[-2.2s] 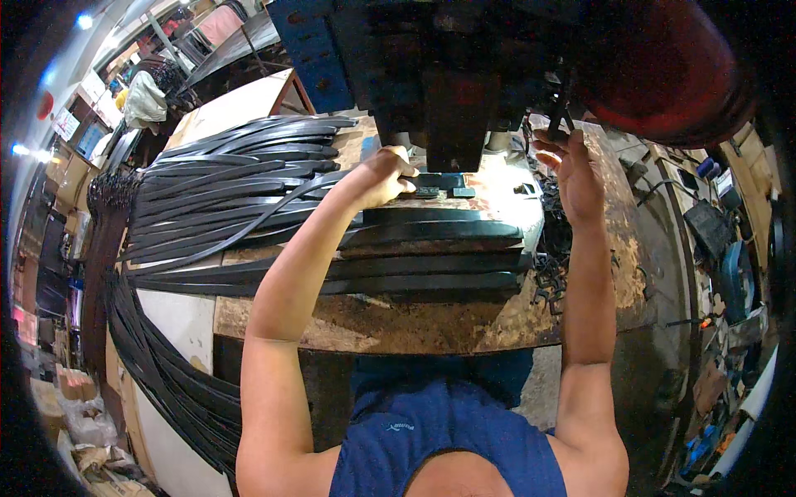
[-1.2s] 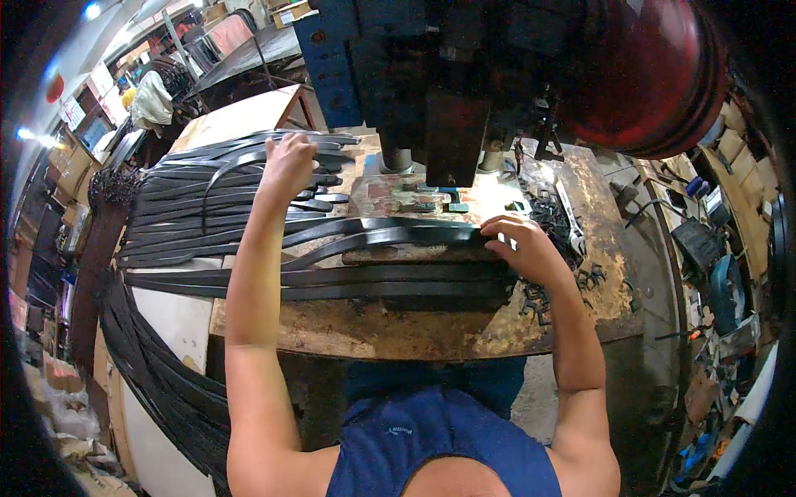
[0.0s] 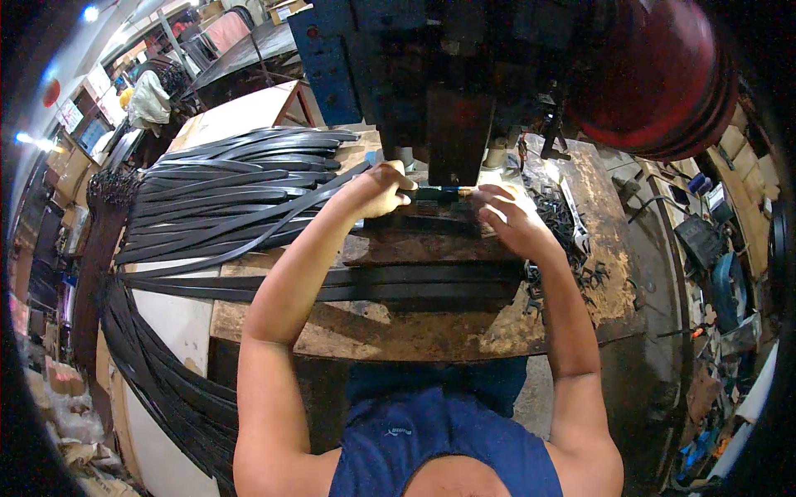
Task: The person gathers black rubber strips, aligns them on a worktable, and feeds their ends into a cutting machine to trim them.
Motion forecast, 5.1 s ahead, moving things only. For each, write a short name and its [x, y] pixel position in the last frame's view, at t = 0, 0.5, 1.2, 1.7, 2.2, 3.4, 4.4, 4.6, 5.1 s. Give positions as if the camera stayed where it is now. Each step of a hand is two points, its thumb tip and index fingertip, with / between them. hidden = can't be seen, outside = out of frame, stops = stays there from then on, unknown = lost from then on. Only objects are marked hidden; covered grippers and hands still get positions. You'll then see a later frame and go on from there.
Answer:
long black rubber strip: [279, 224] [278, 225] [278, 226] [293, 205] hidden hidden hidden hidden hidden
long black rubber strip: [264, 245] [264, 245] [264, 245] [264, 245] [284, 244] [287, 228] [285, 210] [277, 220] [249, 260]
left hand: [404, 203]/[413, 191] [408, 202]/[411, 190] [407, 201]/[412, 190] [324, 165]/[320, 158] [418, 221]/[426, 199] [409, 204]/[410, 191] [341, 179]/[354, 164] [273, 159]/[292, 148] [254, 174]/[279, 163]
right hand: [487, 211]/[482, 195] [579, 155]/[545, 154] [568, 166]/[535, 179] [481, 217]/[475, 208] [524, 206]/[527, 203] [578, 154]/[549, 154] [488, 215]/[484, 208] [467, 211]/[459, 200] [531, 277]/[534, 261]

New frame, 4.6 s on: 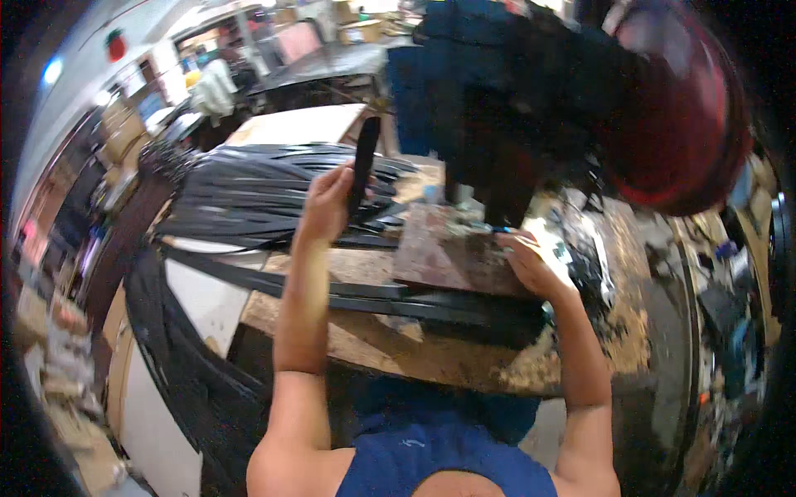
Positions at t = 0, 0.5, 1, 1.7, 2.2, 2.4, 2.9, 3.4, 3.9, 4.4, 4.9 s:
long black rubber strip: [345, 227] [308, 257] [326, 235] [339, 222] [339, 222] [339, 222] hidden hidden hidden hidden hidden
long black rubber strip: [338, 292] [338, 292] [338, 292] [343, 292] [341, 269] [357, 262] [348, 235] [355, 236] [351, 235] [348, 236] [340, 238]
long black rubber strip: [338, 306] [338, 306] [338, 306] [324, 306] [322, 280] [336, 273] [325, 274] stops
left hand: [351, 172]/[369, 166] [329, 181]/[353, 177] [357, 160]/[360, 157] [377, 315]/[378, 286] [379, 291]/[370, 251] [435, 285]/[428, 231] [455, 240]/[461, 230] [455, 239]/[463, 229] stops
right hand: [512, 255]/[507, 244] [559, 324]/[564, 310] [539, 342]/[545, 321] [536, 342]/[541, 330] [522, 299]/[525, 287] [526, 286]/[527, 276] [524, 260]/[524, 249] [526, 262]/[524, 246] [607, 218]/[579, 218] stops

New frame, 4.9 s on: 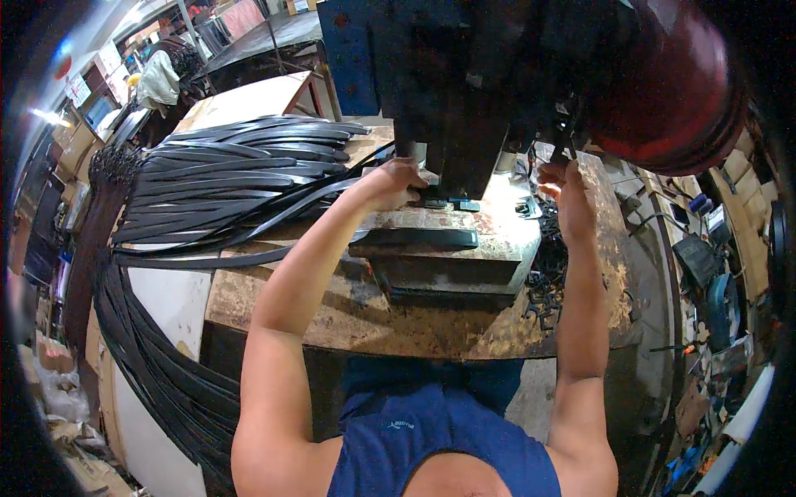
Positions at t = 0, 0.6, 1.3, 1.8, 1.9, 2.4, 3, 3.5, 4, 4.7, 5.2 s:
long black rubber strip: [272, 256] [272, 256] [281, 209] [287, 208] [286, 208] [286, 209] [288, 211] [268, 219] [218, 280] [195, 312] [210, 352]
left hand: [416, 198]/[427, 187] [356, 169]/[361, 152] [408, 198]/[418, 185] [413, 199]/[424, 186] [413, 199]/[423, 187] [415, 199]/[424, 186] [415, 198]/[425, 187] [377, 177]/[390, 163] [248, 213]/[268, 205] [243, 242]/[265, 229] [302, 266]/[280, 241]
right hand: [574, 165]/[545, 169] [481, 241]/[482, 232] [533, 206]/[536, 201] [569, 184]/[554, 184] [579, 177]/[557, 176] [582, 162]/[556, 164] [581, 161]/[551, 170] [547, 206]/[534, 215] [510, 213]/[511, 204] [509, 217]/[510, 196] [570, 263]/[585, 248]

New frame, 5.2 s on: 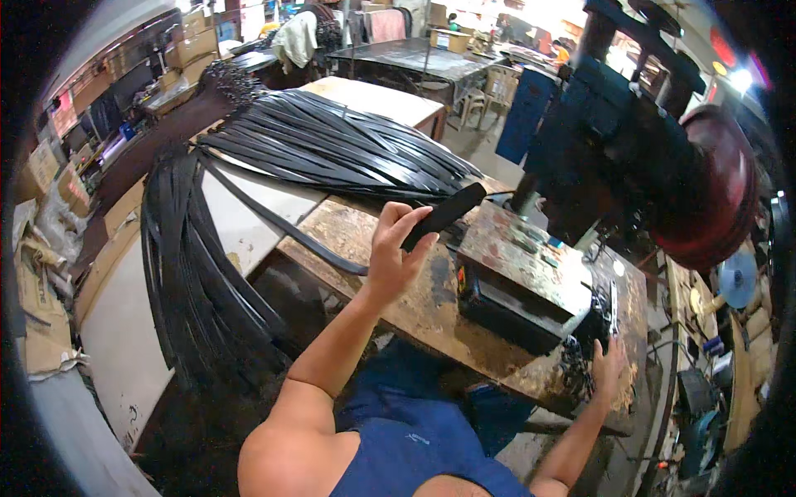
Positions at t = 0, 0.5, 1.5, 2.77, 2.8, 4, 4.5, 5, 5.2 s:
long black rubber strip: [326, 255] [337, 254] [333, 259] [325, 259] [324, 258] [331, 219] [323, 225] [324, 217] [322, 209]
bundle of black rubber strips: hidden hidden hidden hidden hidden [358, 190] [331, 206] [323, 215] [321, 210]
left hand: [433, 237]/[430, 208] [429, 284]/[455, 260] [390, 312]/[413, 302] [379, 325]/[408, 326] [380, 325]/[408, 325] [405, 253]/[415, 230] [372, 225]/[384, 240] [389, 212]/[397, 221] [386, 205]/[400, 210]
right hand: [597, 344]/[611, 337] [555, 338]/[564, 315] [423, 344]/[442, 322] [411, 388]/[428, 367] [411, 388]/[429, 366] [443, 326]/[446, 317] [436, 211]/[447, 193] [411, 217]/[432, 222] [399, 213]/[420, 217]

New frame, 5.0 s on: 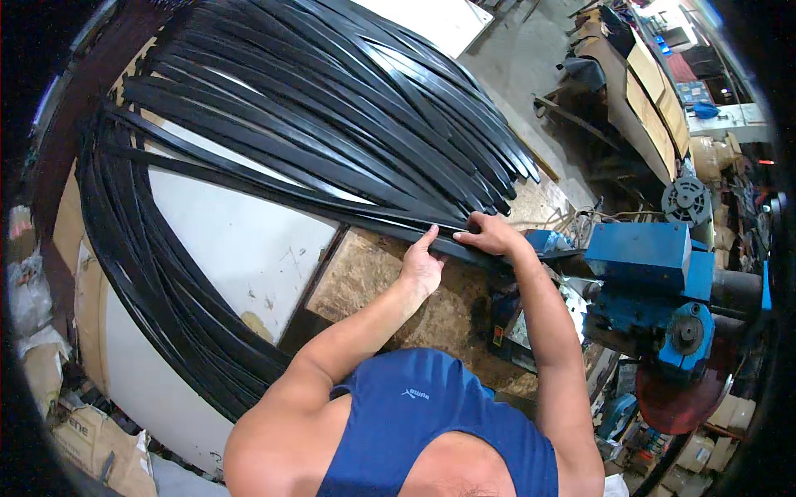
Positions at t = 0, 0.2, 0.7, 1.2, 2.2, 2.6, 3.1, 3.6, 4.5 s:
bundle of black rubber strips: [336, 204] [336, 205] [321, 207] [313, 214] [344, 223] [344, 227] [346, 229] [347, 233] [338, 236]
left hand: [430, 226]/[434, 224] [430, 226]/[443, 223] [397, 242]/[409, 235] [385, 238]/[409, 225] [386, 241]/[403, 231] [397, 251]/[406, 242] [403, 259]/[420, 250] [397, 258]/[416, 246] [394, 268]/[410, 260]
right hand: [457, 238]/[474, 230] [447, 243]/[464, 231] [427, 254]/[433, 250] [451, 267]/[464, 262] [505, 335]/[510, 312] [507, 347]/[507, 327] [488, 328]/[493, 326] [508, 369]/[521, 346] [480, 376]/[478, 365]

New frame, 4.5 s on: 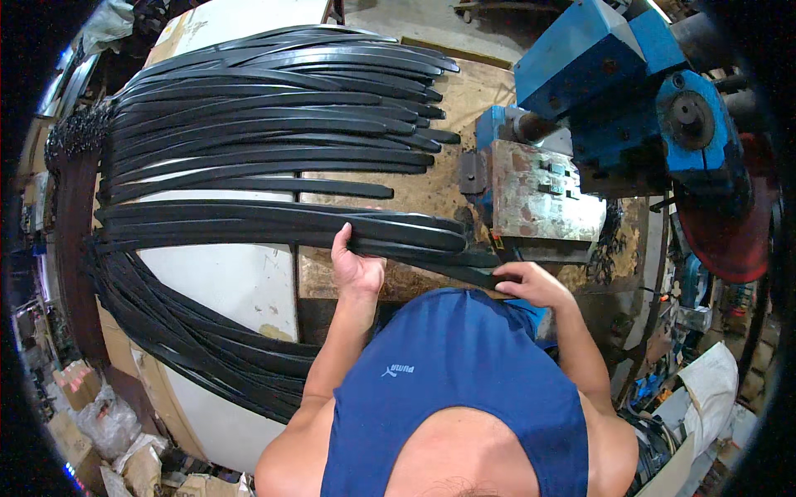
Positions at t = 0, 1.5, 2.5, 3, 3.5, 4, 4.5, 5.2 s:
bundle of black rubber strips: [296, 225] [282, 226] [258, 216] [314, 238] [267, 117] [227, 113] stops
left hand: [347, 225]/[362, 210] [389, 227]/[394, 225] [304, 217]/[324, 196] [126, 246]/[128, 207] unknown
right hand: [498, 290]/[495, 280] [385, 204]/[383, 187] [373, 253]/[361, 207] [564, 298]/[562, 251] [488, 197]/[493, 141] [379, 119]/[370, 81] [355, 224]/[339, 195] [245, 337]/[249, 307]

